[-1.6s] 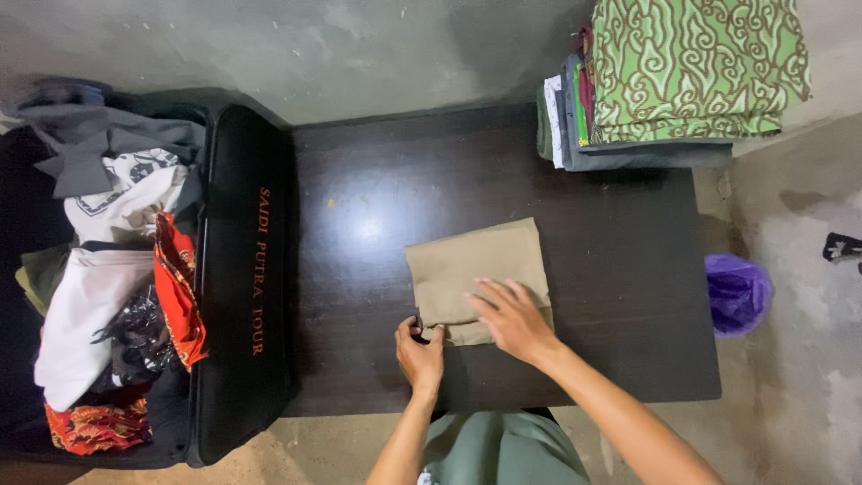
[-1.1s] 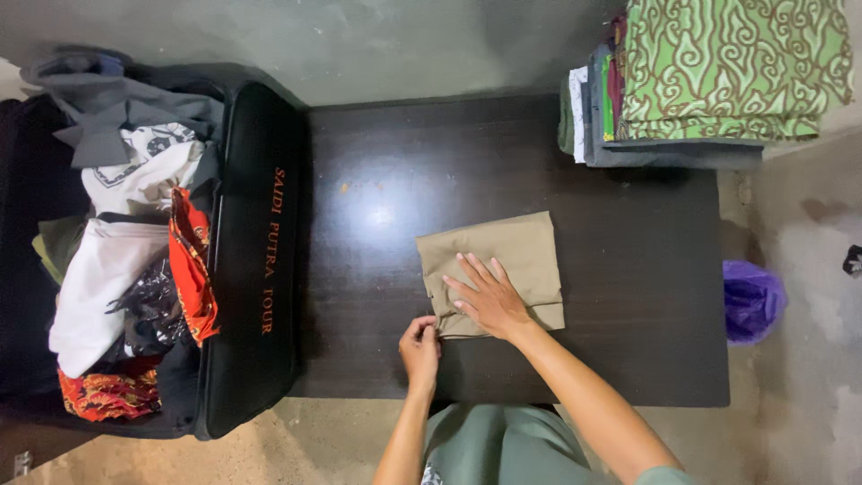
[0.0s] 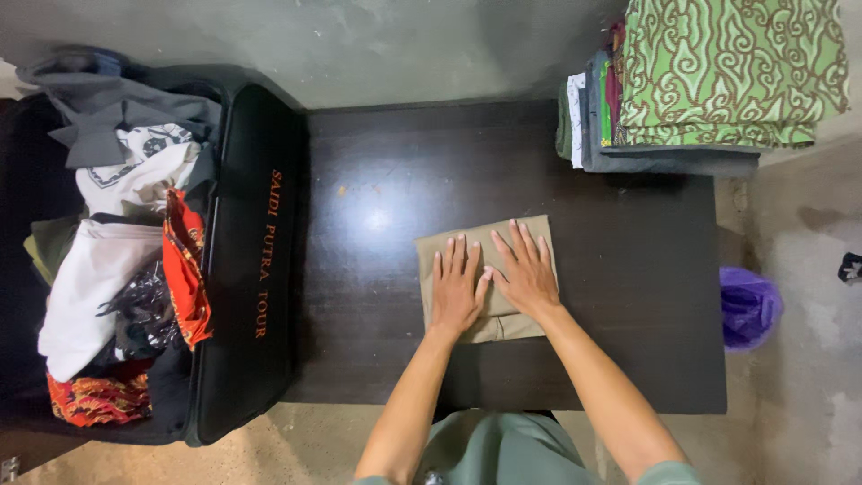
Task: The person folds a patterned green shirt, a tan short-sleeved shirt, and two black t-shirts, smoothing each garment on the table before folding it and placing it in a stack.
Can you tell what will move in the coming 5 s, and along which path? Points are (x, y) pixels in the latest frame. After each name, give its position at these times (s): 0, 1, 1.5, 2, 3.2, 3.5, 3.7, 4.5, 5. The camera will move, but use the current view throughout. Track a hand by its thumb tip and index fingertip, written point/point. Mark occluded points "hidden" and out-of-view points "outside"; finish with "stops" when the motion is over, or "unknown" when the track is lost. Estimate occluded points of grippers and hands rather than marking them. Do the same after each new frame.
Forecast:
tan folded shirt: (488, 279) (494, 293) (489, 342) (488, 346) (571, 302) (700, 139) (692, 69) (678, 60) (647, 70)
left hand: (488, 273)/(475, 243) (443, 288)/(442, 277) (471, 393)/(454, 352) (462, 332)/(445, 300) (504, 258)/(510, 272) (633, 63)/(629, 67) outside (693, 29)/outside (706, 61)/(687, 16)
right hand: (489, 269)/(496, 231) (542, 283)/(535, 268) (523, 396)/(518, 345) (507, 339)/(527, 299) (659, 293)/(639, 290) (841, 92)/(806, 103) outside/(797, 28) (760, 42)/outside (699, 63)/(714, 19)

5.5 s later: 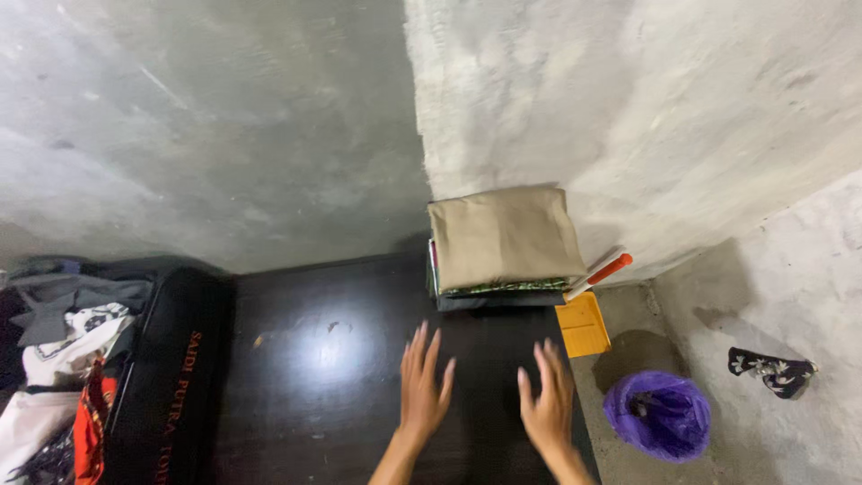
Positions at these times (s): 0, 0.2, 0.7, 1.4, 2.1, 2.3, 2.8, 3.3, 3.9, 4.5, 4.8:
black t-shirt with red tag: outside outside outside outside outside outside outside outside (341, 369) (310, 423) (322, 426)
left hand: (450, 367)/(435, 335) (408, 467)/(400, 433) (331, 462)/(333, 440) outside outside outside outside outside outside outside outside/(220, 475)
right hand: (522, 377)/(539, 350) (500, 460)/(509, 433) (414, 437)/(418, 410) outside/(333, 465) outside/(337, 467) outside/(295, 474) outside outside (343, 382)/(342, 380) (301, 427)/(309, 433) (336, 424)/(358, 396)

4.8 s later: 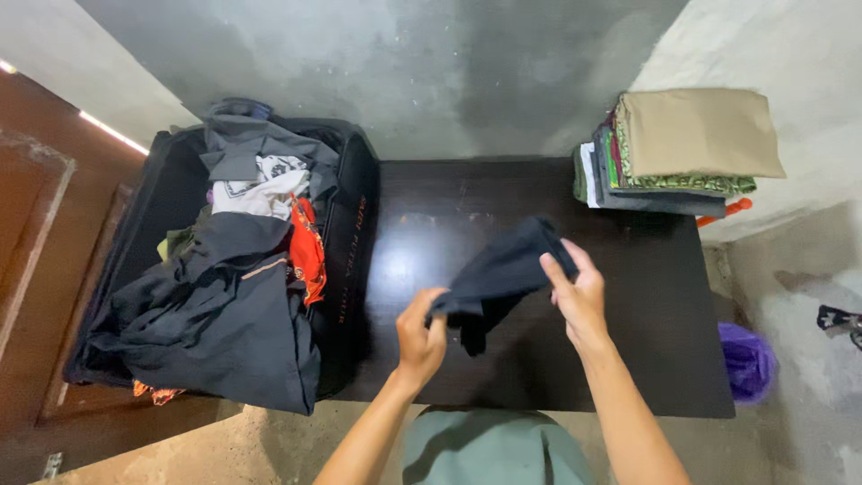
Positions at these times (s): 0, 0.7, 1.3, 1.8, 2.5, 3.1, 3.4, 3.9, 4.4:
black t-shirt with red tag: (501, 278) (436, 263) (475, 316) (520, 334) (529, 335) (609, 286) (603, 288) (610, 331) (564, 291)
left hand: (438, 308)/(444, 288) (363, 241)/(359, 233) (330, 337)/(330, 346) (442, 356)/(427, 335) (529, 293)/(522, 290) (468, 239)/(460, 228) (434, 294)/(433, 251) (544, 312)/(545, 307) (449, 255)/(453, 252)
right hand: (544, 261)/(555, 245) (471, 339)/(491, 331) (564, 282)/(571, 273) (539, 391)/(537, 385) (551, 354)/(561, 345) (668, 333)/(689, 340) (651, 273)/(654, 264) (563, 318)/(569, 295) (633, 292)/(621, 264)

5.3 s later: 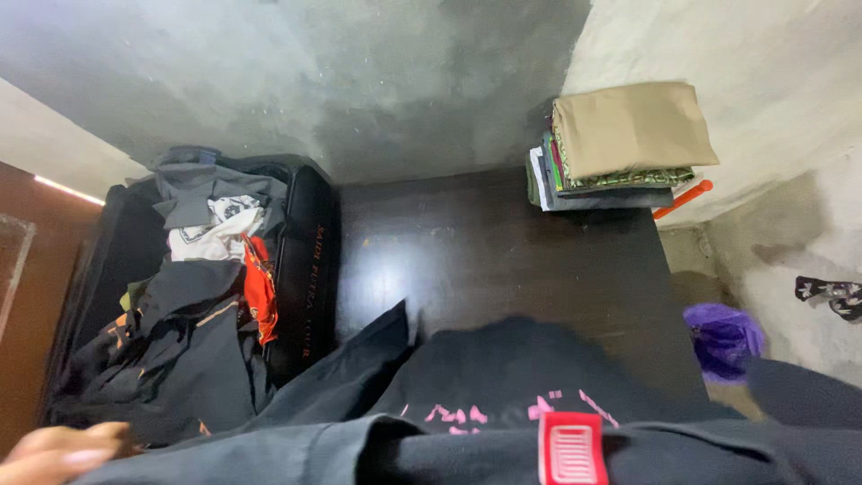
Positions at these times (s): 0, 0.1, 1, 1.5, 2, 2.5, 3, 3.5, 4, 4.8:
black t-shirt with red tag: (505, 404) (482, 406) (469, 305) (477, 340) (484, 342) (483, 333) (486, 326) (486, 321) (499, 318) (493, 330)
left hand: (163, 388)/(146, 381) (140, 339)/(117, 337) (405, 268)/(393, 243) (428, 378)/(405, 354) (422, 321)/(417, 310) (422, 252)/(416, 245) (492, 291)/(499, 273) (536, 273)/(536, 248) (536, 268)/(533, 242) (356, 315)/(351, 316)
right hand: (760, 310)/(763, 290) (769, 280)/(773, 262) (521, 261)/(523, 242) (538, 368)/(549, 333) (538, 303)/(536, 292) (514, 238)/(518, 231) (623, 281)/(636, 267) (647, 294)/(651, 297) (611, 278)/(629, 263) (554, 296)/(573, 266)

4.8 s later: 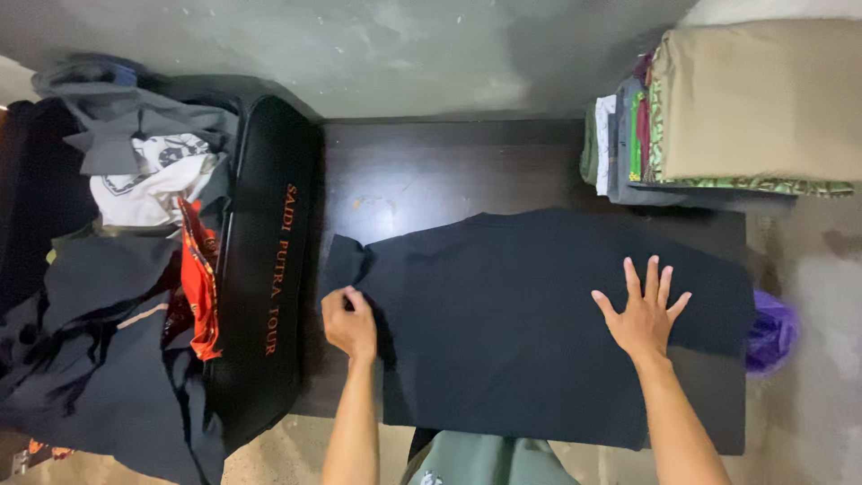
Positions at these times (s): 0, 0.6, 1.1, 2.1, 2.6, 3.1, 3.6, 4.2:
black t-shirt with red tag: (512, 323) (509, 324) (526, 321) (506, 309) (513, 313) (501, 313) (497, 320) (478, 317)
left hand: (348, 292)/(343, 290) (350, 303)/(330, 285) (476, 276)/(471, 242) (483, 318)/(467, 284) (580, 324)/(567, 289) (592, 262)/(583, 248) (602, 223)/(595, 228) (445, 236)/(439, 243)
right hand: (595, 296)/(628, 261) (595, 294)/(630, 260) (562, 285)/(587, 247) (696, 285)/(753, 288) (689, 283)/(702, 286) (605, 394)/(642, 376) (597, 429)/(611, 433) (553, 471)/(565, 468)

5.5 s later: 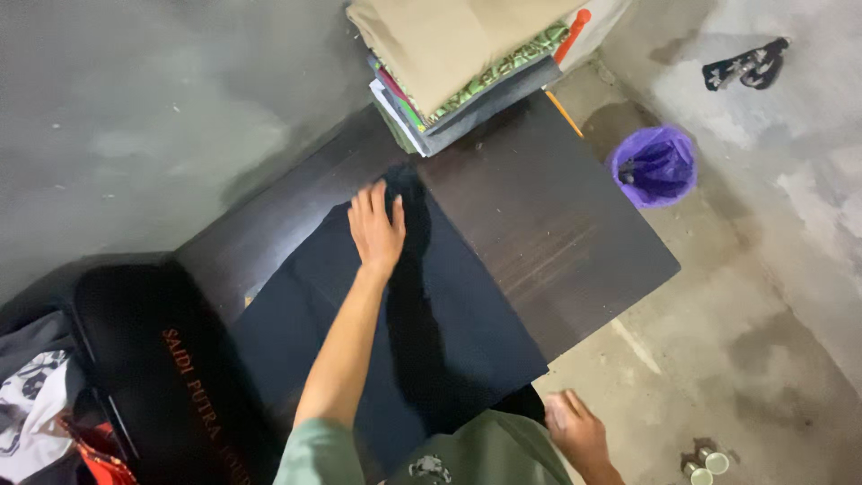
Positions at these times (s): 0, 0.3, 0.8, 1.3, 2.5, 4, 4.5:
black t-shirt with red tag: (397, 323) (395, 311) (398, 306) (401, 306) (389, 299) (401, 318) (373, 332)
left hand: (399, 200)/(382, 183) (339, 273)/(314, 269) (333, 302)/(312, 291) (344, 319)/(333, 304) (407, 256)/(382, 234) (276, 376)/(272, 393) (319, 345)/(296, 335)
right hand: (548, 406)/(548, 399) (490, 323)/(489, 301) (401, 246)/(388, 219) (384, 254)/(372, 213) (390, 236)/(375, 210) (380, 255)/(374, 214) (286, 337)/(300, 297)

